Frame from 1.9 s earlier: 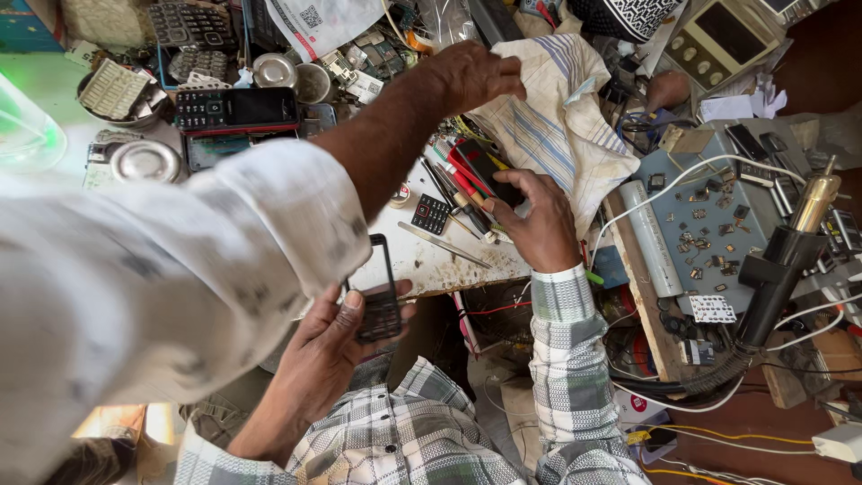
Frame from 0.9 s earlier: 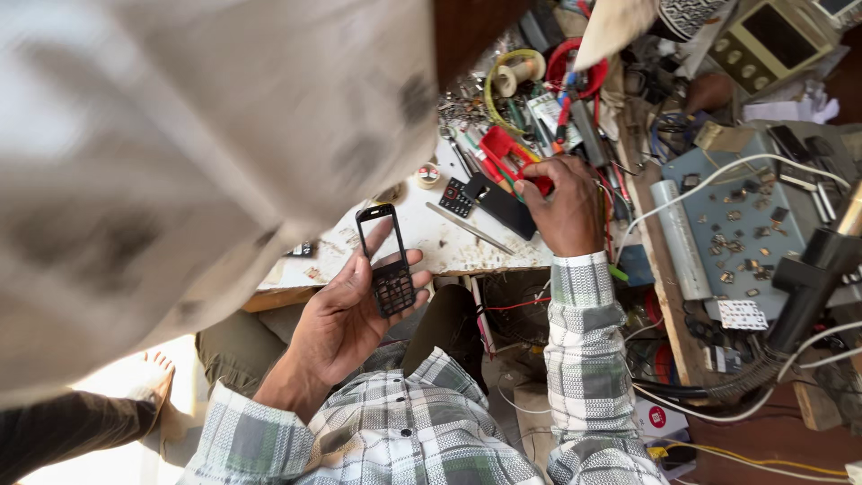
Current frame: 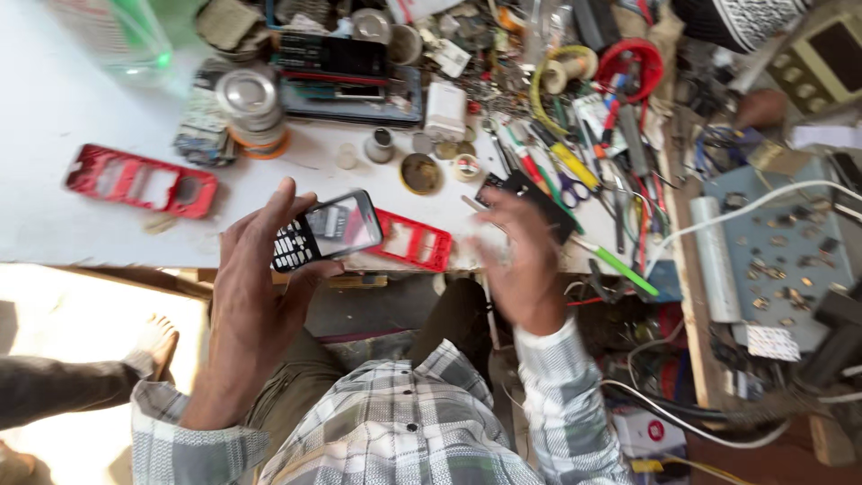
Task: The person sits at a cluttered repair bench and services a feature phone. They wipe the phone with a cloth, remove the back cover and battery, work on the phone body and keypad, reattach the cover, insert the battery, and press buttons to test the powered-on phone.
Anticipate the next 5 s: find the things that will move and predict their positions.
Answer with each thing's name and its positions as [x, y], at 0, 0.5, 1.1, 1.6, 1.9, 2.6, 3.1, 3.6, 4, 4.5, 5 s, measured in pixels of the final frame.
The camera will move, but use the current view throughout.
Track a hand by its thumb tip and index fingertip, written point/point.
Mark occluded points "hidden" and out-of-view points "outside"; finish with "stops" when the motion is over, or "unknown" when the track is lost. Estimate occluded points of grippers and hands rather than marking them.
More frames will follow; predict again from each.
black phone front faceplate: [325, 230] [426, 236] hidden hidden hidden hidden hidden hidden hidden hidden hidden
red phone inner housing: [407, 240] [407, 240] [407, 240] [407, 240] [364, 261] hidden hidden hidden hidden hidden hidden
black phone back cover: [536, 205] [549, 193] [401, 229] [401, 229] [390, 229] [212, 167] [140, 130] stops
black rubber keypad: [490, 189] [490, 189] [490, 189] [478, 198] [421, 232] [229, 170] [131, 134] stops
red phone frame with cutouts: [140, 181] [140, 181] [140, 181] [140, 181] [140, 181] [140, 181] [140, 181] [90, 135] [101, 131] stops
left hand: [337, 272]/[288, 185] [392, 248]/[430, 185] [378, 268]/[381, 169] [356, 269]/[341, 163] [322, 268]/[272, 174] [193, 263]/[118, 234] [193, 229]/[10, 194] [110, 203]/outside [114, 199]/outside [212, 238]/[127, 170] [209, 220]/[241, 190]
right hand: [465, 241]/[479, 218] [530, 215]/[560, 172] [480, 199]/[511, 143] [474, 203]/[483, 165] [405, 246]/[404, 216] [190, 222]/[167, 161] [159, 233]/[154, 155] [314, 247]/[317, 192] [321, 241]/[328, 160] [226, 439]/[191, 230] [352, 86]/outside

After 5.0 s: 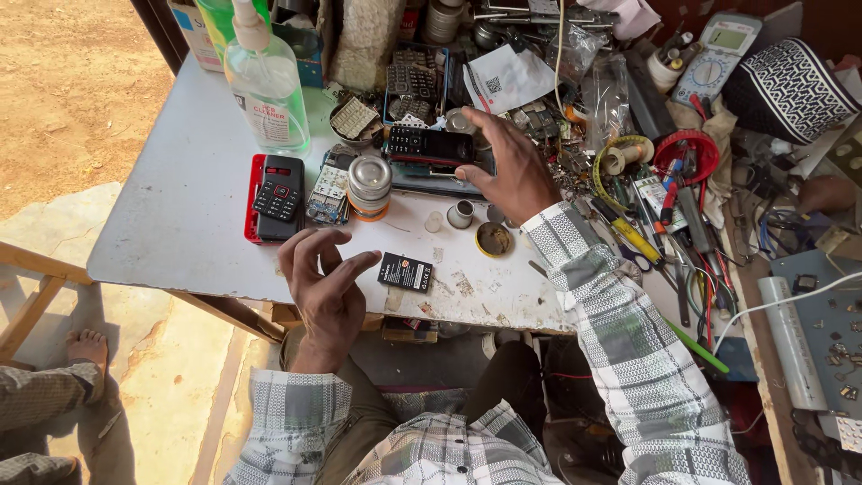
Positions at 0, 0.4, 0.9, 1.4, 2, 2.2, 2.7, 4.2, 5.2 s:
black and red feature phone: [431, 145] [433, 144] [483, 240] [516, 273] [537, 296] [531, 306] [530, 292] [508, 279] [515, 276]
white keypad dome sheet: hidden hidden [451, 230] [466, 154] [464, 132] [443, 155] stops
left hand: [342, 275]/[374, 254] [339, 253]/[359, 234] [438, 269]/[389, 205] [458, 176]/[458, 157] [495, 175]/[478, 160] [538, 311]/[539, 246] [543, 314]/[547, 280] [478, 241]/[547, 238] [484, 243]/[527, 220]
right hand: [456, 174]/[468, 108] [448, 171]/[456, 107] [520, 263]/[533, 203] [557, 294]/[579, 244] [585, 318]/[610, 268] [583, 317]/[596, 260] [560, 264]/[561, 255] [574, 293]/[581, 284] [526, 334]/[541, 308]

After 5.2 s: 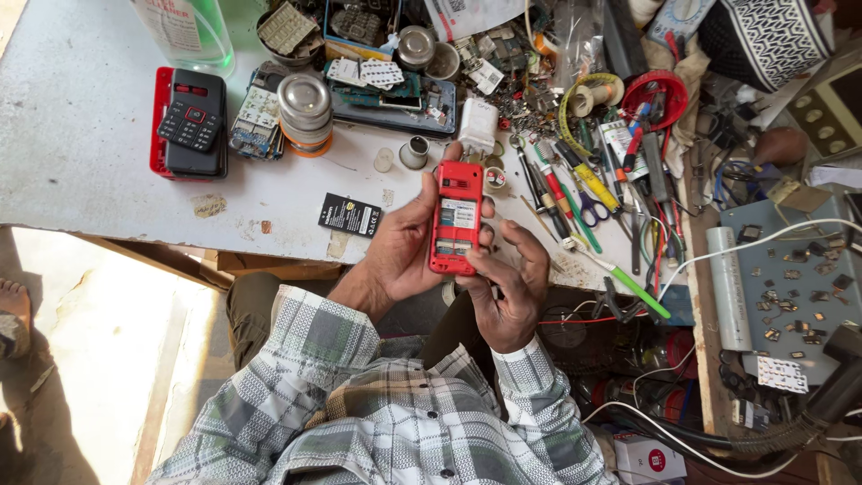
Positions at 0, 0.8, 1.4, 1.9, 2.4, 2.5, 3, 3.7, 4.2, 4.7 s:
black and red feature phone: [457, 217] [446, 231] [319, 217] [280, 218] [361, 206] [381, 208] [411, 220] [412, 222] [410, 216] [415, 226]
black phone battery: [350, 216] [350, 216] [350, 216] [343, 225] [449, 239] [454, 237] [413, 238] [413, 242] [410, 231] hidden
left hand: [418, 176]/[467, 153] [403, 208]/[427, 167] [270, 206]/[305, 163] [221, 208]/[240, 143] [314, 175]/[362, 131] [339, 174]/[387, 136] [379, 185]/[427, 156] [379, 185]/[427, 163] [374, 183]/[415, 148] [421, 227]/[384, 163]
right hand: [461, 276]/[477, 249] [475, 292]/[492, 264] [409, 290]/[411, 276] [347, 282]/[357, 231] [458, 243]/[451, 228] [455, 240]/[449, 220] [411, 248]/[413, 207] [410, 246]/[405, 209] [410, 251]/[416, 201] [424, 287]/[445, 245]

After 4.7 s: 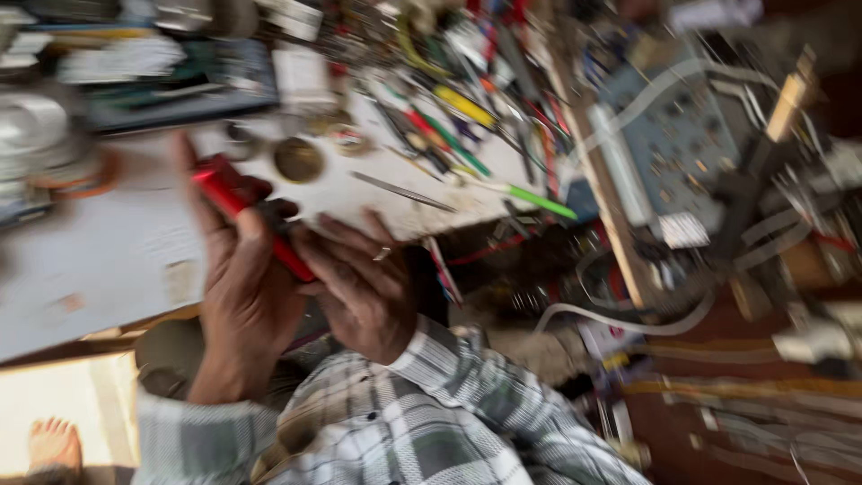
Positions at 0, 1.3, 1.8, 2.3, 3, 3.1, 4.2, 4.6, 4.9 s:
black and red feature phone: [253, 220] [310, 249] [346, 190] [343, 156] [379, 166] [381, 167] [380, 180] [371, 169] [361, 152]
white charging cable: hidden [543, 334] [440, 296] [438, 274] [434, 219] [436, 217] [428, 235] [411, 226] [402, 208]
left hand: [252, 221]/[184, 158] [298, 258]/[296, 235] [358, 211]/[279, 137] [353, 173]/[274, 93] [380, 165]/[346, 121] [381, 170]/[346, 126] [393, 204]/[327, 122] [378, 202]/[315, 103] [369, 188]/[346, 107]
right hand: [297, 283]/[297, 229] [454, 325]/[468, 297] [454, 298]/[438, 288] [415, 192]/[400, 179] [435, 235]/[440, 209] [437, 234]/[441, 207] [444, 242]/[455, 203] [415, 207]/[413, 172] [404, 188]/[401, 160]

